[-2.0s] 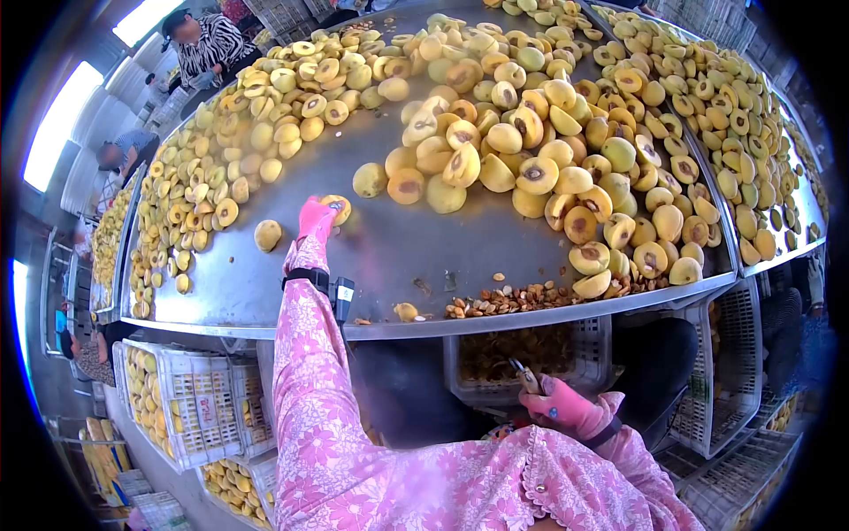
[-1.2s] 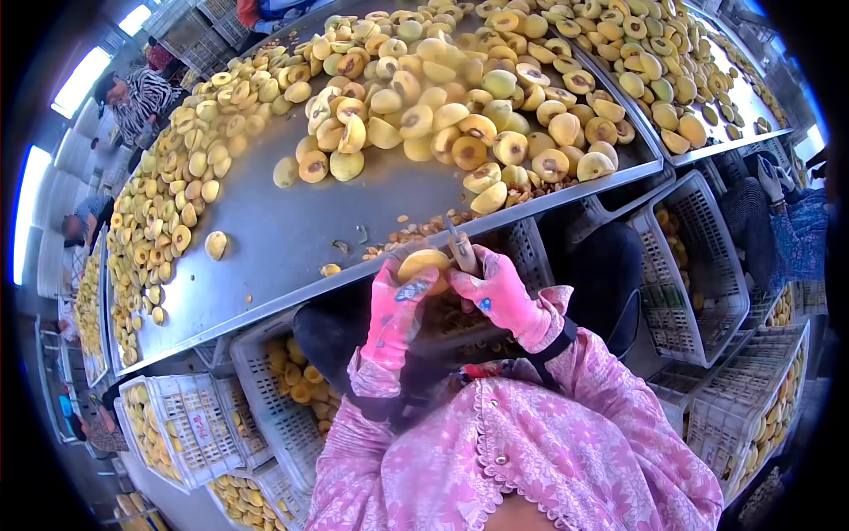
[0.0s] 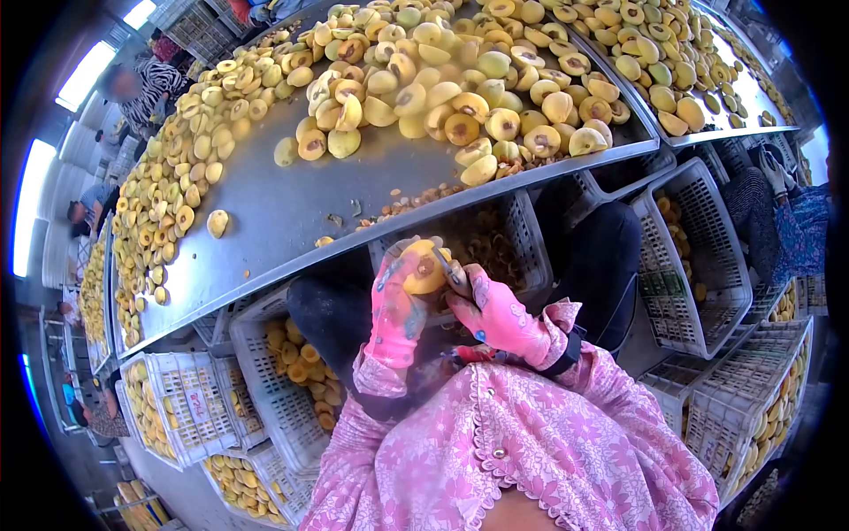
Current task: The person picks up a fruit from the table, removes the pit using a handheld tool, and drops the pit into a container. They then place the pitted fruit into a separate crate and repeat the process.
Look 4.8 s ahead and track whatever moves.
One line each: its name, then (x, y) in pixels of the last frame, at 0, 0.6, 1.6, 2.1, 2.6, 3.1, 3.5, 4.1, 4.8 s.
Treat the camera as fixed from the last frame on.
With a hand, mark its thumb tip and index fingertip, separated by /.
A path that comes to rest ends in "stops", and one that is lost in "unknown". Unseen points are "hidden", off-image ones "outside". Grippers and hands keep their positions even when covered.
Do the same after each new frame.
wooden-handled pitting tool: (455, 275) (448, 270) (440, 279) (455, 288) (448, 293) (438, 261) (431, 253) (441, 259) (448, 278)
yellow peach half: (423, 267) (430, 265) (434, 263) (355, 268) hidden hidden hidden hidden hidden
yellow peach half: (312, 145) (312, 145) (312, 145) (312, 145) (312, 145) (322, 173) (390, 235) (414, 254) (432, 265)
left hand: (408, 256)/(418, 236) (415, 247)/(420, 236) (425, 242)/(429, 238) (340, 249)/(342, 240) (295, 147)/(286, 149) (314, 163)/(322, 164) (373, 222)/(391, 209) (384, 232)/(409, 222) (431, 235)/(443, 242)
right hand: (452, 300)/(458, 282) (448, 295)/(456, 279) (440, 303)/(445, 306) (464, 309)/(464, 300) (452, 308)/(460, 298) (441, 281)/(444, 269) (432, 278)/(441, 260) (440, 290)/(448, 275) (457, 304)/(458, 289)

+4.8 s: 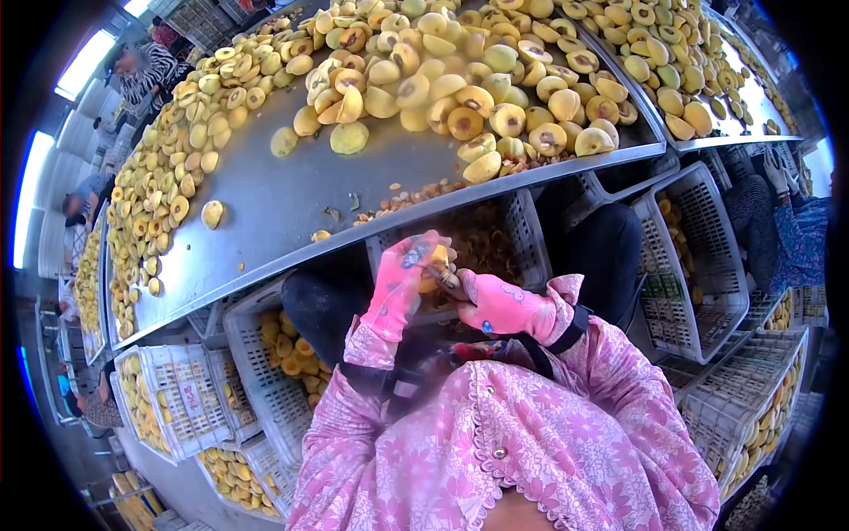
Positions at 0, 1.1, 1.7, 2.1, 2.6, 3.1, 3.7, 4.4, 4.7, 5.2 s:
wooden-handled pitting tool: (448, 279) (453, 291) (443, 259) (432, 240) (446, 254) (454, 277) (455, 280) (453, 303) (454, 287) (441, 236)
yellow peach half: (284, 141) (284, 141) (290, 170) (386, 225) (421, 247) (434, 266) (449, 254) hidden hidden hidden
yellow peach half: (306, 121) (306, 121) (306, 121) (306, 121) (306, 121) (306, 121) (306, 121) (306, 121) (306, 131) (361, 189)
left hand: (432, 234)/(444, 242) (251, 208)/(237, 203) (265, 160)/(288, 155) (346, 193)/(392, 196) (391, 216)/(418, 216) (431, 234)/(441, 238) (429, 236)/(437, 227) (272, 176)/(252, 174) (316, 135)/(297, 123) (325, 179)/(365, 168)
right hand: (457, 306)/(459, 290) (456, 305)/(465, 296) (441, 278)/(447, 272) (436, 269)/(442, 255) (449, 280)/(456, 265) (470, 304)/(474, 283) (460, 310)/(464, 314) (464, 321)/(468, 308) (457, 302)/(465, 293) (440, 258)/(443, 247)

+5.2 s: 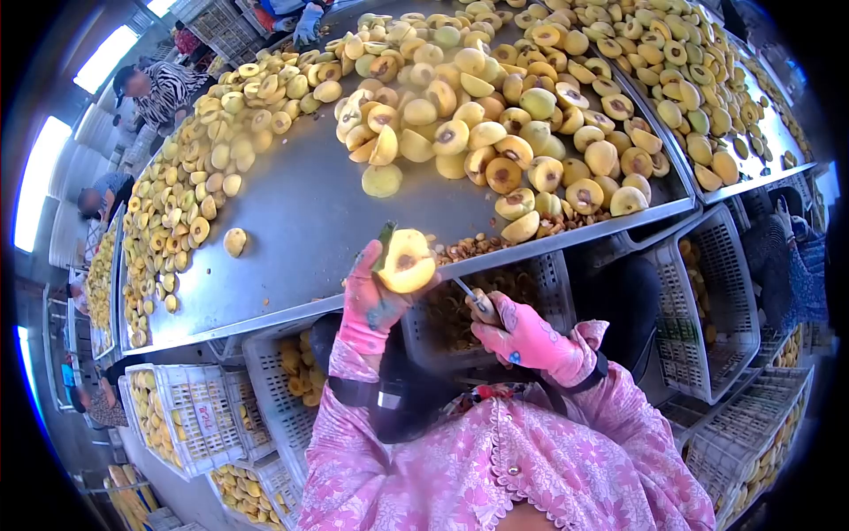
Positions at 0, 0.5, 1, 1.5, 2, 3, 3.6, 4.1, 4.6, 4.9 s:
wooden-handled pitting tool: (480, 305) (510, 307) (502, 334) (502, 333) (497, 340) (476, 333) (515, 309) (522, 315) (555, 303) (547, 301)
yellow peach half: (406, 262) (464, 312) (471, 324) (481, 329) (482, 332) (461, 326) (464, 325) (492, 334) (525, 326) (515, 327)
green leaf: (385, 243) (445, 293) (451, 313) (458, 324) hidden hidden (453, 320) (479, 334) (509, 325) (482, 329)
left hand: (365, 242)/(406, 230) (433, 287)/(465, 280) (439, 303)/(469, 295) (462, 324)/(472, 302) (467, 313)/(473, 302) (464, 312)/(456, 304) (443, 306)/(461, 302) (466, 308)/(485, 305) (462, 319)/(451, 304) (476, 315)/(477, 298)
right hand: (479, 327)/(482, 316) (498, 333)/(500, 323) (500, 360)/(508, 345) (498, 357)/(511, 345) (505, 354)/(507, 361) (487, 336)/(487, 346) (499, 335)/(504, 326) (500, 343)/(502, 322) (533, 328)/(534, 310) (523, 329)/(529, 310)

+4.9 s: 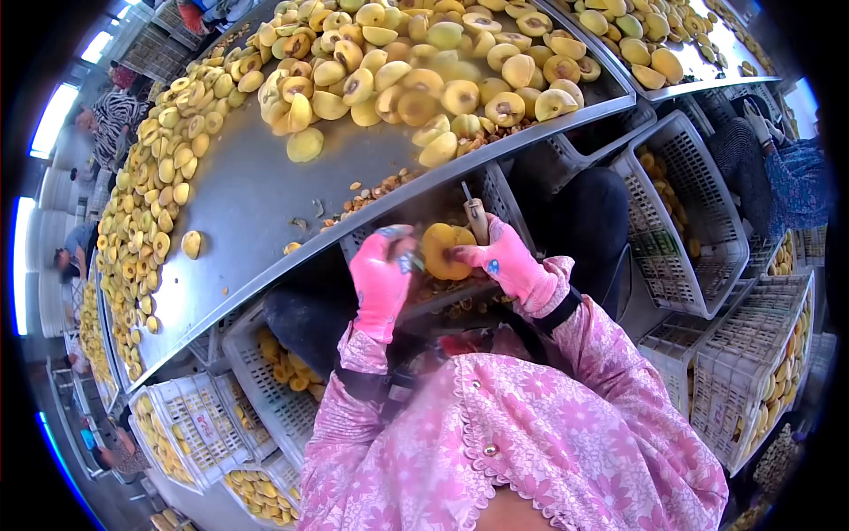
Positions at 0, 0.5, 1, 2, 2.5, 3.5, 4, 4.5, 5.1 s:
wooden-handled pitting tool: (475, 216) (443, 230) (462, 260) (453, 272) (443, 271) (424, 265) (421, 269) (420, 266) (414, 265)
yellow peach half: (447, 251) (441, 275) (418, 256) (429, 258) (425, 260) (407, 256) stops
left hand: (404, 247)/(400, 229) (417, 232)/(443, 240) (383, 230)/(419, 227) (415, 240)/(415, 227) (419, 240)/(417, 230) (400, 242)/(396, 233) (401, 241)/(395, 232) (400, 240)/(400, 228) (391, 236)/(395, 230)
right hand: (453, 249)/(461, 231) (445, 274)/(451, 241) (465, 285)/(471, 278) (451, 289)/(451, 281) (451, 296)/(453, 282) (432, 278)/(438, 278) (430, 289)/(433, 280) (419, 291)/(427, 296) (413, 286)/(420, 288)

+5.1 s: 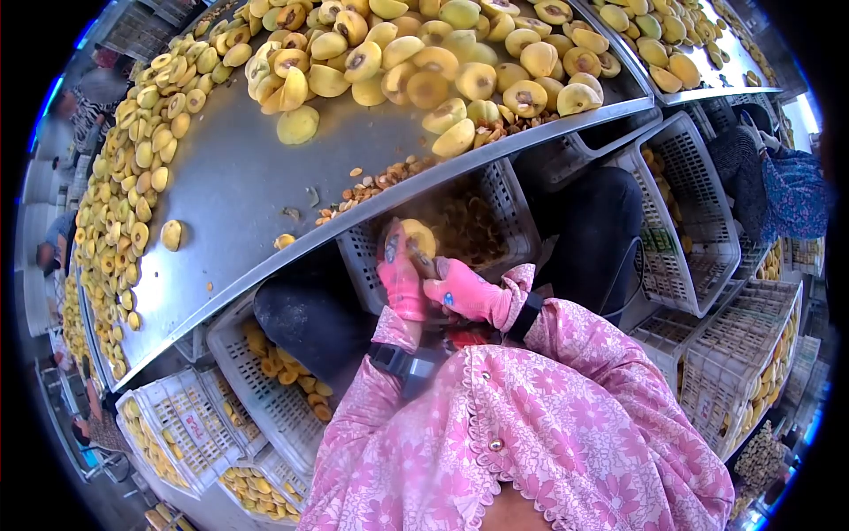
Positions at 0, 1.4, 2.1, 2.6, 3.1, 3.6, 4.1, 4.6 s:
wooden-handled pitting tool: (423, 263) (444, 246) (441, 170) (479, 171) (455, 216) (428, 238) (426, 249) (438, 256)
yellow peach half: (295, 90) (295, 90) (356, 155) (432, 199) (382, 210) (393, 248) (403, 258) (413, 264)
left hand: (396, 229)/(398, 222) (215, 218)/(202, 214) (360, 176)/(338, 130) (363, 202)/(372, 169) (324, 193)/(371, 169) (336, 220)/(380, 201) (369, 226)/(397, 215) (398, 236)/(411, 227)
right hand: (422, 286)/(428, 287) (439, 270)/(444, 269) (433, 194)/(431, 199) (461, 194)/(452, 181) (451, 251)/(447, 234) (440, 264)/(452, 243) (442, 277)/(450, 256) (458, 276)/(460, 261)

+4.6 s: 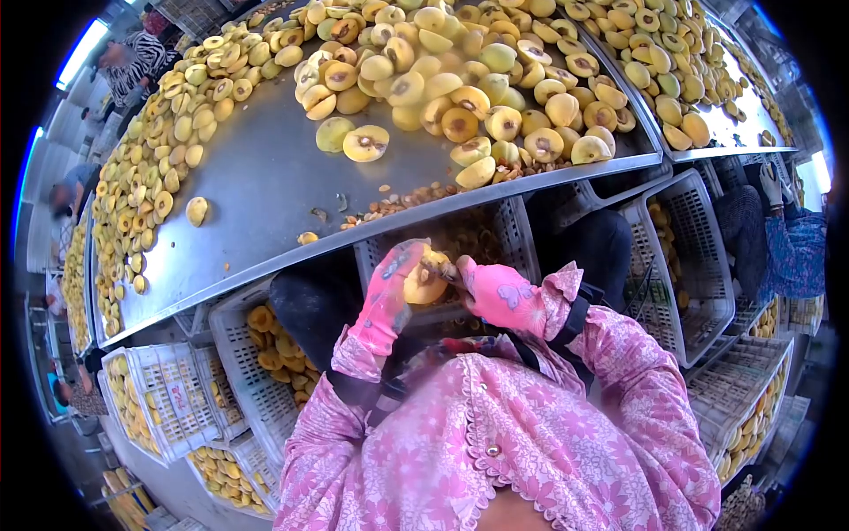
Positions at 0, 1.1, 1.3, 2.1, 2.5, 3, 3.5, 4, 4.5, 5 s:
wooden-handled pitting tool: (447, 272) (444, 270) (446, 271) (451, 292) (445, 298) (440, 296) (447, 292) (451, 278) (453, 240) (447, 252)
yellow peach half: (424, 276) (427, 270) (426, 268) (433, 283) (432, 294) (433, 272) hidden hidden hidden hidden
yellow peach half: (366, 143) (366, 143) (366, 143) (366, 143) (366, 143) (366, 143) (366, 143) (394, 143) (411, 206) (419, 244)
left hand: (417, 248)/(428, 243) (422, 256)/(418, 244) (435, 262)/(419, 243) (438, 275)/(435, 259) (439, 280)/(435, 272) (417, 255)/(422, 243) (260, 284)/(246, 272) (401, 144)/(380, 134) (413, 206)/(401, 181) (395, 222)/(407, 210)
right hand: (463, 293)/(466, 280) (457, 281)/(460, 280) (457, 273)/(459, 279) (466, 311)/(463, 303) (465, 322)/(459, 308) (446, 320)/(449, 321) (447, 313)/(452, 309) (451, 298)/(453, 295) (454, 268)/(458, 247) (449, 282)/(456, 262)

